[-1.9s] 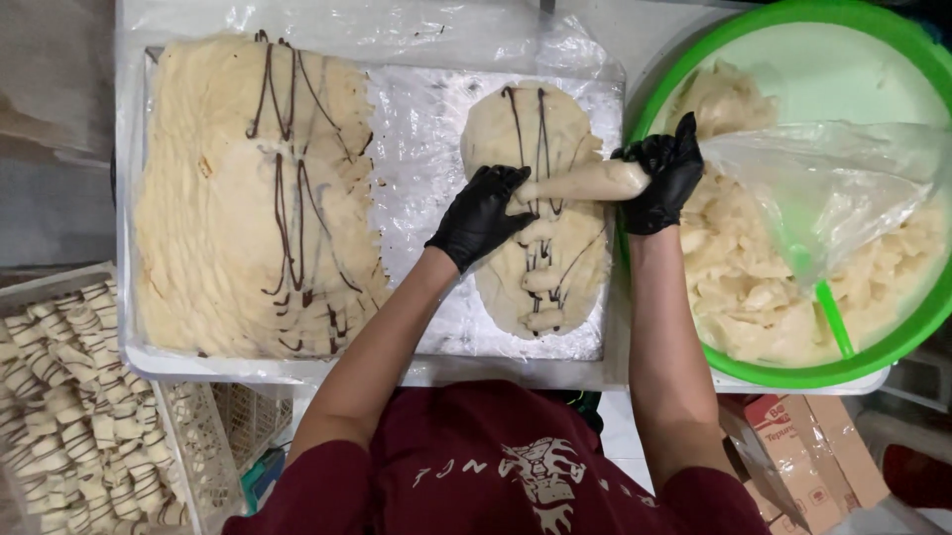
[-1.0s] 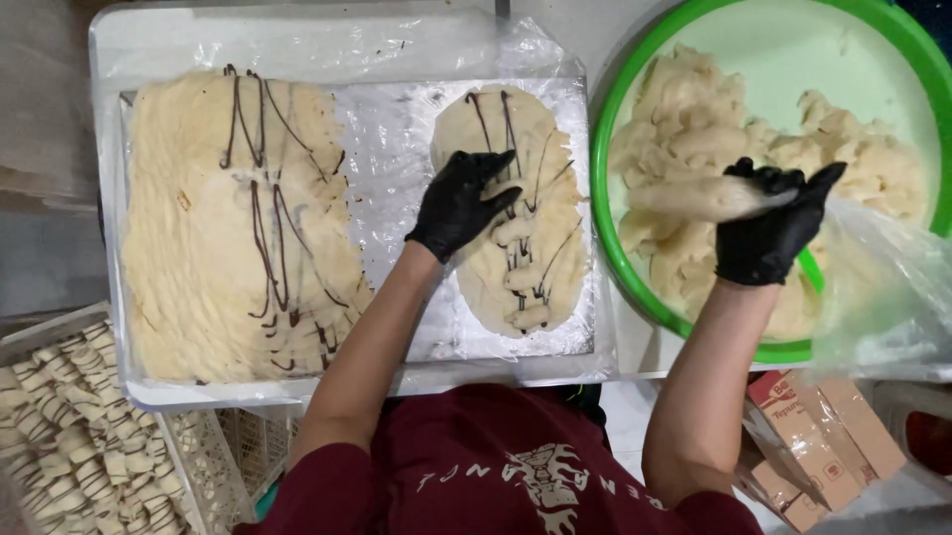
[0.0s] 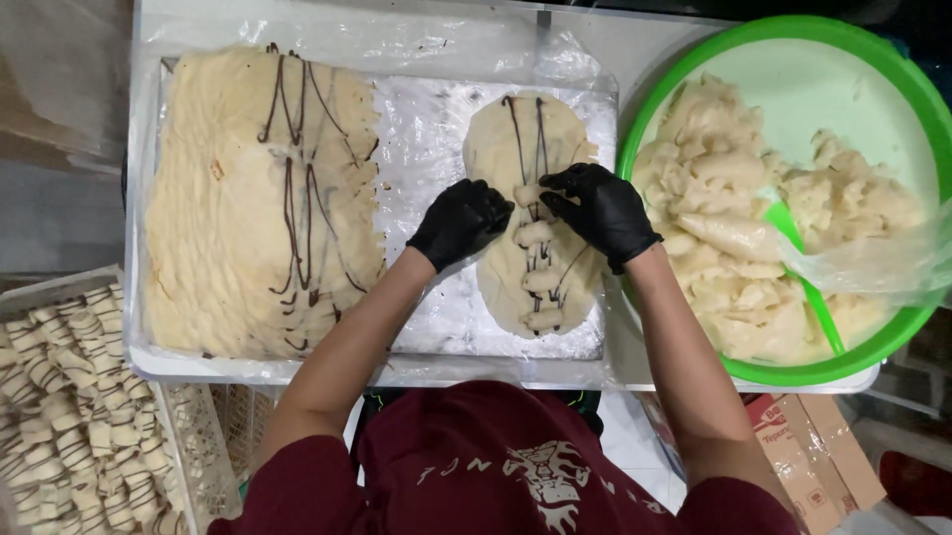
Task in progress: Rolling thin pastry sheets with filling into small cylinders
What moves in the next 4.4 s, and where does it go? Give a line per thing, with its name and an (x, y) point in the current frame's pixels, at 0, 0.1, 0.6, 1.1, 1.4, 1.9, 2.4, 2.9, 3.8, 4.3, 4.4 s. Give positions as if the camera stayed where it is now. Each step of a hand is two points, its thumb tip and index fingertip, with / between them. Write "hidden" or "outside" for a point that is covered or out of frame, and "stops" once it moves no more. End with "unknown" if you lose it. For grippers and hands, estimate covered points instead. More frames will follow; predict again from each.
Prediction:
left hand: (509, 217)/(502, 206) (500, 215)/(494, 199) (504, 228)/(498, 217) (515, 232)/(503, 224) (528, 212)/(540, 193) (538, 208)/(545, 182) (547, 214)/(543, 176) (534, 193)/(537, 170) (523, 181)/(522, 168) (528, 178)/(528, 167) (530, 175)/(532, 159)
right hand: (545, 197)/(552, 185) (549, 193)/(559, 186) (558, 194)/(572, 187) (568, 186)/(579, 175) (561, 218)/(574, 209) (561, 212)/(568, 200) (557, 194)/(563, 181) (547, 191)/(552, 162) (542, 183)/(549, 169) (547, 177)/(554, 169) (548, 177)/(555, 168)

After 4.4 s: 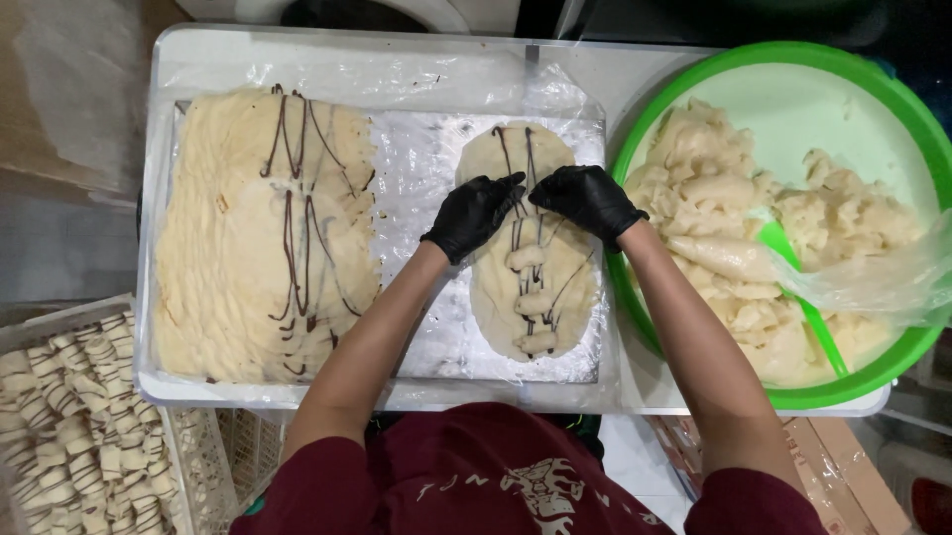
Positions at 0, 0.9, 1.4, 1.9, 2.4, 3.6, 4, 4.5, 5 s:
left hand: (517, 201)/(520, 185) (527, 226)/(518, 200) (536, 244)/(515, 209) (545, 246)/(523, 205) (550, 246)/(528, 199) (505, 250)/(499, 229) (492, 232)/(480, 234) (491, 216)/(484, 215) (542, 225)/(542, 209)
right hand: (535, 202)/(542, 194) (531, 210)/(538, 191) (543, 230)/(540, 196) (535, 223)/(539, 186) (555, 215)/(558, 187) (525, 239)/(527, 205) (538, 214)/(537, 203) (553, 204)/(552, 189) (551, 206)/(562, 200)

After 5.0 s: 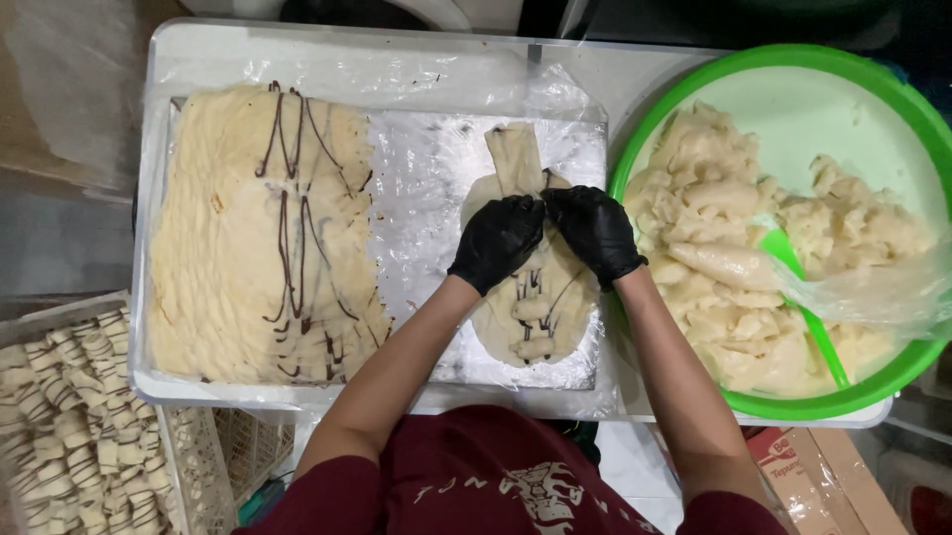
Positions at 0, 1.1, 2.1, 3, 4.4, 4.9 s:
thin chocolate-striped pastry sheet with filling: (516, 168) (518, 163) (518, 166) (520, 165) (511, 116) (464, 146)
left hand: (542, 227)/(542, 211) (495, 150)/(475, 155) (513, 197)/(513, 179) (514, 190)/(518, 171) (511, 137)/(511, 111) (474, 162)/(470, 120)
right hand: (552, 209)/(563, 202) (513, 191)/(530, 186) (542, 171)/(553, 171) (531, 187)/(545, 168) (506, 119)/(510, 105) (584, 195)/(579, 184)

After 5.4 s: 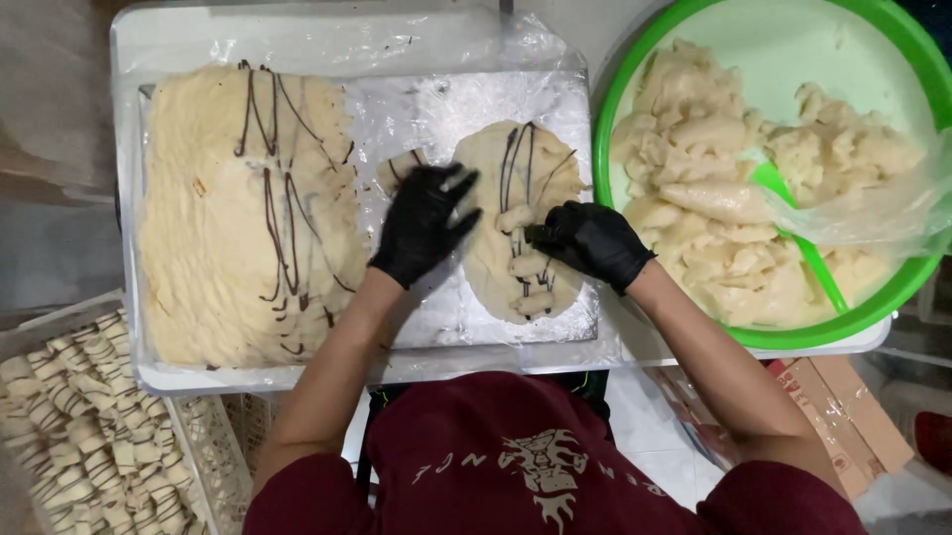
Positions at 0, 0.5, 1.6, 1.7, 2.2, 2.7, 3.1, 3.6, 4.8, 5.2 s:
thin chocolate-striped pastry sheet with filling: (519, 190) (514, 189) (513, 177) (514, 176) (513, 172) (513, 170) (514, 171) (515, 167) (496, 168) (494, 170)
left hand: (471, 204)/(471, 169) (516, 248)/(519, 210) (494, 195)/(497, 182) (493, 188)/(491, 172) (504, 235)/(502, 202) (514, 239)/(505, 202) (522, 237)/(513, 200) (547, 229)/(532, 190) (489, 209)/(487, 184) (471, 221)/(473, 210)
right hand: (539, 239)/(550, 231) (526, 240)/(537, 226) (523, 205)/(524, 193) (525, 202)/(525, 192) (527, 217)/(525, 190) (531, 219)/(523, 190) (541, 198)/(541, 181) (564, 186)/(577, 201) (530, 204)/(528, 180) (536, 200)/(535, 177)

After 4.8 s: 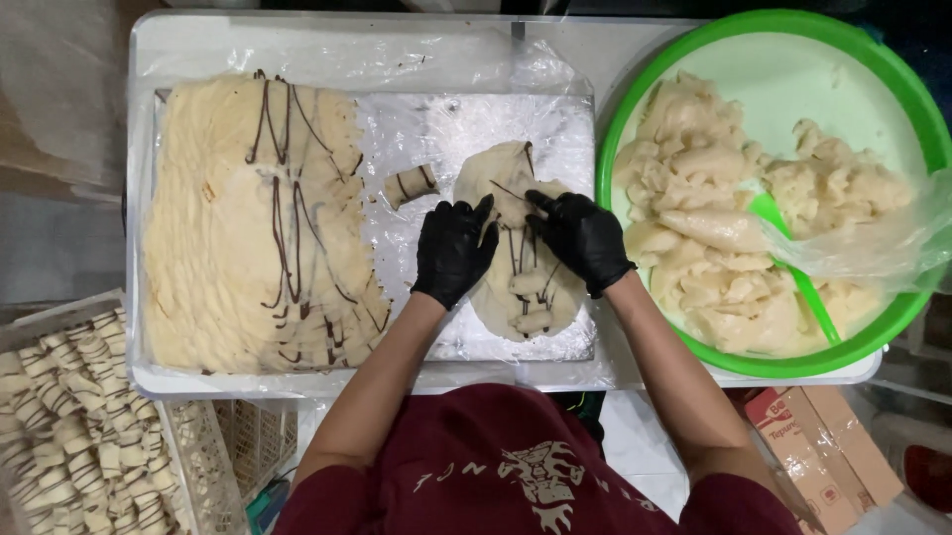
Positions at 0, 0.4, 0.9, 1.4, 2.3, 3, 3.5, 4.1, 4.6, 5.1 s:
thin chocolate-striped pastry sheet with filling: (503, 186) (500, 187) (512, 180) (512, 185) (512, 182) (514, 183) (514, 173) (516, 144) (492, 127) (401, 138)
left hand: (494, 225)/(493, 201) (475, 236)/(478, 225) (533, 235)/(539, 216) (483, 212)/(489, 194) (528, 238)/(528, 220) (507, 214)/(509, 190) (510, 204)/(510, 177) (512, 171)/(513, 146) (498, 142)/(492, 117) (409, 162)/(402, 131)
right hand: (535, 222)/(533, 199) (540, 218)/(540, 196) (549, 221)/(564, 217) (543, 206)/(561, 203) (534, 224)/(539, 200) (528, 203)/(533, 192) (524, 201)/(525, 173) (516, 133)/(522, 121) (580, 147)/(590, 142) (583, 285)/(585, 274)

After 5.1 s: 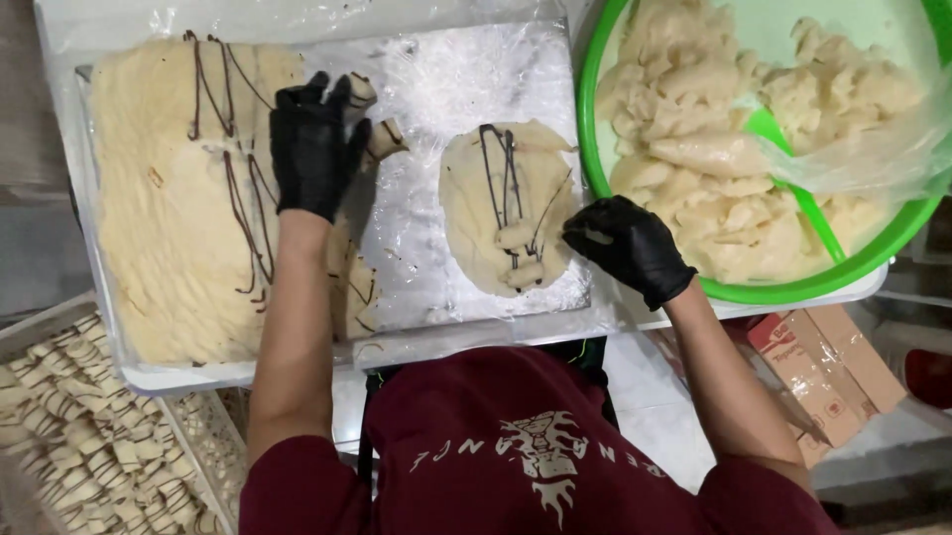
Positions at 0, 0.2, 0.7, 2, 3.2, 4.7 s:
thin chocolate-striped pastry sheet with filling: (507, 196) (507, 196) (509, 194) (510, 186) (504, 182) (506, 175)
left hand: (368, 120)/(354, 84) (483, 220)/(483, 197) (522, 262)/(524, 229) (504, 236)/(507, 217) (500, 247)/(504, 225) (548, 258)/(529, 211)
right hand: (571, 234)/(572, 222) (541, 255)/(556, 242) (525, 265)/(540, 251) (523, 231)/(527, 216) (515, 208)/(528, 194) (551, 195)/(572, 213)

